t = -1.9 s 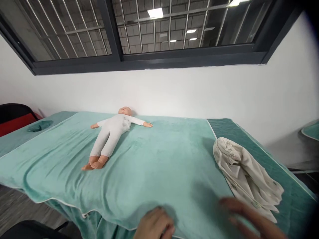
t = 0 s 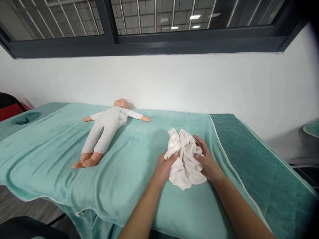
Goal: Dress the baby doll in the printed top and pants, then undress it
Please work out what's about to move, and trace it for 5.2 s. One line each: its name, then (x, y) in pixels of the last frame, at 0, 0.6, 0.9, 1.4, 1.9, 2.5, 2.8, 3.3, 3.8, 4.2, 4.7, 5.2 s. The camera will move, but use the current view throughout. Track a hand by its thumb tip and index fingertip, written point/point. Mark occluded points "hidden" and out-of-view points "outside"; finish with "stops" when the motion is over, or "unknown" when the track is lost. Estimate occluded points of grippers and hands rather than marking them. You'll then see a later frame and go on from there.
white printed baby top: (180, 166) (174, 157) (173, 153) (173, 151) (174, 152) (173, 152) (172, 152) (171, 153) (173, 151) (173, 151) (174, 152) (174, 188)
white printed baby pants: (189, 147) (198, 152) (223, 149) (255, 153) (208, 154) (225, 142) (223, 144) (226, 146) (217, 141) (229, 144) (234, 147) (275, 199)
left hand: (177, 152)/(179, 147) (157, 143)/(164, 138) (152, 143)/(161, 139) (154, 143)/(161, 139) (155, 143)/(162, 139) (155, 143)/(162, 139) (155, 143)/(161, 139) (154, 144)/(161, 140) (155, 143)/(162, 140) (155, 143)/(161, 140) (156, 144)/(161, 140) (177, 145)/(175, 139)
right hand: (195, 153)/(194, 138) (201, 150)/(203, 146) (235, 148)/(228, 140) (257, 145)/(265, 141) (201, 153)/(205, 144) (225, 148)/(228, 138) (228, 151)/(224, 141) (234, 155)/(226, 143) (223, 149)/(214, 139) (234, 154)/(225, 141) (233, 164)/(233, 148) (184, 147)/(177, 119)

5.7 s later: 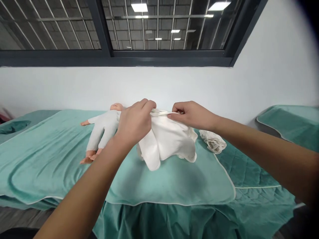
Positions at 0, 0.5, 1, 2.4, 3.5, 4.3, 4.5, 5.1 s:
white printed baby top: (167, 136) (171, 133) (169, 157) (164, 141) (164, 142) (160, 138) stops
left hand: (144, 116)/(155, 111) (139, 119)/(143, 116) (140, 135)/(138, 135) (157, 129)/(154, 122) (157, 130)/(153, 126) (135, 145)/(134, 141) (131, 143)/(128, 137) (129, 132)/(126, 128)
right hand: (169, 116)/(176, 119) (205, 117)/(199, 119) (195, 127)/(197, 128) (169, 129)/(172, 122) (167, 130)/(170, 125) (168, 151)/(168, 142) (169, 155)/(168, 145) (169, 155)/(168, 146)

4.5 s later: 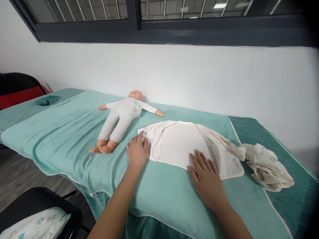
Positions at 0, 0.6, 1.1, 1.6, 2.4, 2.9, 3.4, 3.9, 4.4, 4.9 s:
left hand: (145, 140)/(143, 132) (144, 126)/(141, 119) (140, 129)/(143, 125) (137, 134)/(143, 128) (139, 131)/(143, 128) (140, 131)/(144, 128) (143, 129)/(146, 128) (165, 143)/(168, 140) (169, 134)/(168, 126) (162, 139)/(166, 135)
right hand: (190, 168)/(191, 153) (190, 168)/(190, 155) (184, 173)/(181, 157) (192, 176)/(183, 168) (227, 146)/(227, 140) (219, 130)/(217, 133) (204, 137)/(204, 131) stops

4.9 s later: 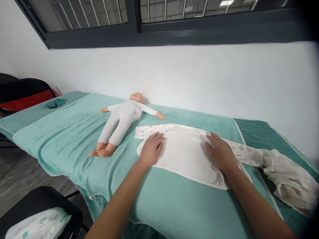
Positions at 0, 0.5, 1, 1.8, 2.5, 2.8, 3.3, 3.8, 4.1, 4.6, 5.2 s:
baby doll with white cloth body: (126, 114) (126, 114) (126, 114) (195, 139) (193, 145) (193, 147) (198, 149) (198, 150) (198, 151) (197, 150) (201, 143)
white printed baby top: (183, 151) (183, 151) (183, 151) (183, 151) (163, 157) (166, 152) (169, 151) (169, 153) (171, 154) (171, 153) (170, 151)
left hand: (161, 143)/(165, 139) (113, 122)/(112, 117) (118, 114)/(125, 121) (189, 144)/(187, 141) (167, 137)/(168, 138) (161, 132)/(158, 131) (151, 127)/(151, 129) (158, 130)/(159, 132) (168, 132)/(167, 134) (166, 133)/(167, 133) (165, 133)/(164, 135)
right hand: (207, 143)/(206, 136) (150, 111)/(152, 108) unknown

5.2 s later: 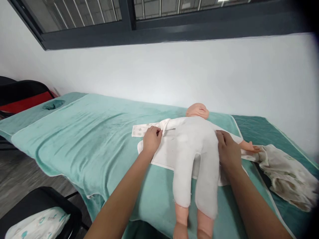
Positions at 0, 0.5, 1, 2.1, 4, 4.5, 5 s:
baby doll with white cloth body: (197, 141) (193, 138) (184, 139) (187, 144) (175, 135) (176, 136) (181, 145)
white printed baby top: (166, 149) (167, 150) (165, 141) (176, 138) (212, 155) (219, 156) (197, 140)
left hand: (161, 131)/(161, 133) (172, 124)/(171, 130) (177, 116)/(174, 123) (177, 159)/(180, 160) (206, 130)/(210, 128) (208, 135)/(207, 130) (191, 121)/(200, 122)
right hand: (220, 133)/(216, 131) (213, 133)/(210, 126) (202, 139)/(200, 127) (202, 139)/(201, 127) (247, 132)/(233, 142) (251, 134)/(225, 129) (226, 150)/(209, 138)

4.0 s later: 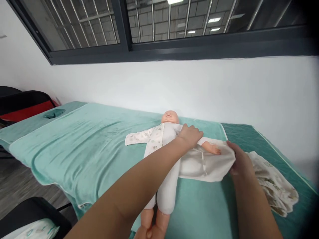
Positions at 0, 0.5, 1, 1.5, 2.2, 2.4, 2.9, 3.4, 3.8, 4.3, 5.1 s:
baby doll with white cloth body: (167, 143) (168, 144) (171, 153) (169, 156) stops
white printed baby top: (199, 163) (204, 163) (185, 148) (179, 146) (172, 147) (170, 147) (171, 146) (171, 148) (172, 148) (171, 148) (166, 147)
left hand: (195, 139)/(198, 137) (197, 143)/(196, 138) (180, 130)/(187, 131) (174, 127)/(176, 127) (163, 131)/(164, 129) (149, 149)/(152, 147) (147, 173)/(149, 161) (147, 171)/(147, 175) (147, 171)/(147, 170) (145, 173)/(147, 172) (143, 175)/(145, 172)
right hand: (229, 140)/(218, 149) (229, 143)/(209, 138) (207, 158)/(194, 146) (199, 151)/(195, 148) (198, 157)/(191, 153) (192, 153)/(189, 150) (188, 174)/(188, 169) (192, 173)/(193, 174) (194, 175)/(194, 177) (192, 176)/(192, 160) (174, 176)/(167, 162)

